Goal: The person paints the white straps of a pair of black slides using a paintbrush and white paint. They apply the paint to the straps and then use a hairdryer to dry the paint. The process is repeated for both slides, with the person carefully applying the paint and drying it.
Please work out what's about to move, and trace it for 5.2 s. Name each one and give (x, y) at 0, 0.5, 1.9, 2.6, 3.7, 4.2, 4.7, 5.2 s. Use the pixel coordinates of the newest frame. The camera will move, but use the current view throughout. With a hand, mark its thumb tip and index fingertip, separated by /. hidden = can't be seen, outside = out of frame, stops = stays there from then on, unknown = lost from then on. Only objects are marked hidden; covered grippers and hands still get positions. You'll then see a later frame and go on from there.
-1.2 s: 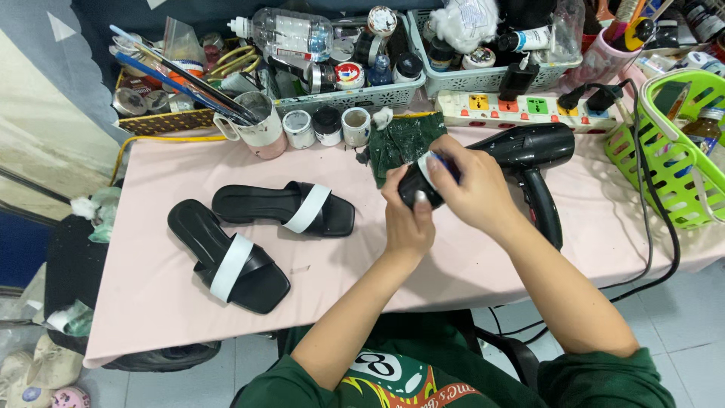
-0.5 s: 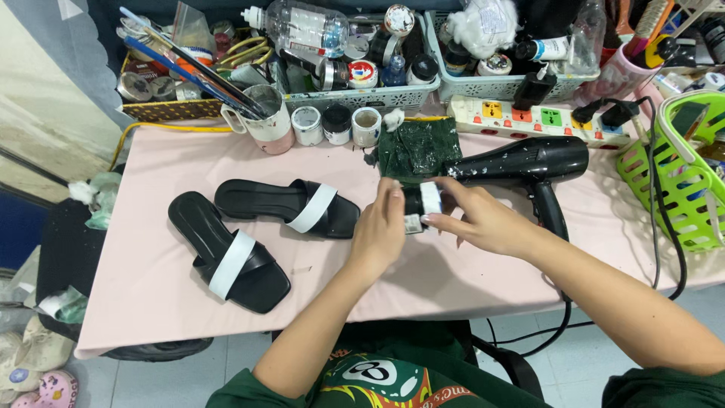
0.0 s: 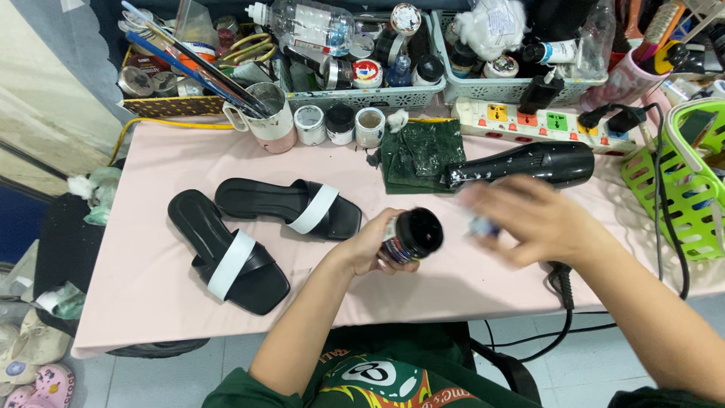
black paint jar: (412, 235) (417, 215) stops
white jar lid with black inside: (481, 220) (502, 213) hidden (476, 225) stops
thin black paintbrush: hidden hidden hidden (258, 61) (262, 66) (272, 62) (408, 131) (436, 125)
left hand: (403, 209)/(420, 246) (426, 252)/(412, 194) (236, 104)/(209, 63) (230, 75)/(215, 68) (233, 93)/(225, 89) (246, 116)/(224, 96) (299, 158)/(273, 121) (377, 160)/(375, 149)
right hand: (478, 218)/(477, 237) (482, 237)/(513, 187) (240, 100)/(238, 85) (245, 43)/(265, 48) (258, 50)/(261, 39) (278, 37)/(283, 31) (412, 127)/(414, 120) (497, 106)/(487, 97)

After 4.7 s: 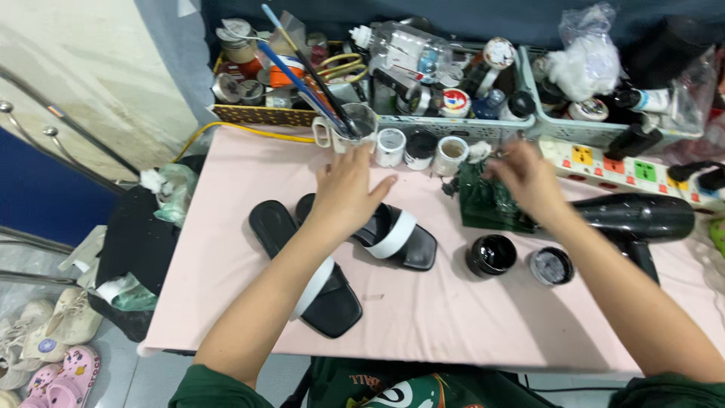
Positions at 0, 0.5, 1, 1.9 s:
thin black paintbrush: (494, 165) (524, 163) (555, 159) (689, 267)
left hand: (393, 181)/(371, 142) (457, 190)/(456, 179) (469, 197)/(471, 197) (490, 282)/(473, 212)
right hand: (498, 162)/(503, 155) (601, 155)/(590, 144) (533, 172)/(529, 169) (689, 258)/(670, 264)

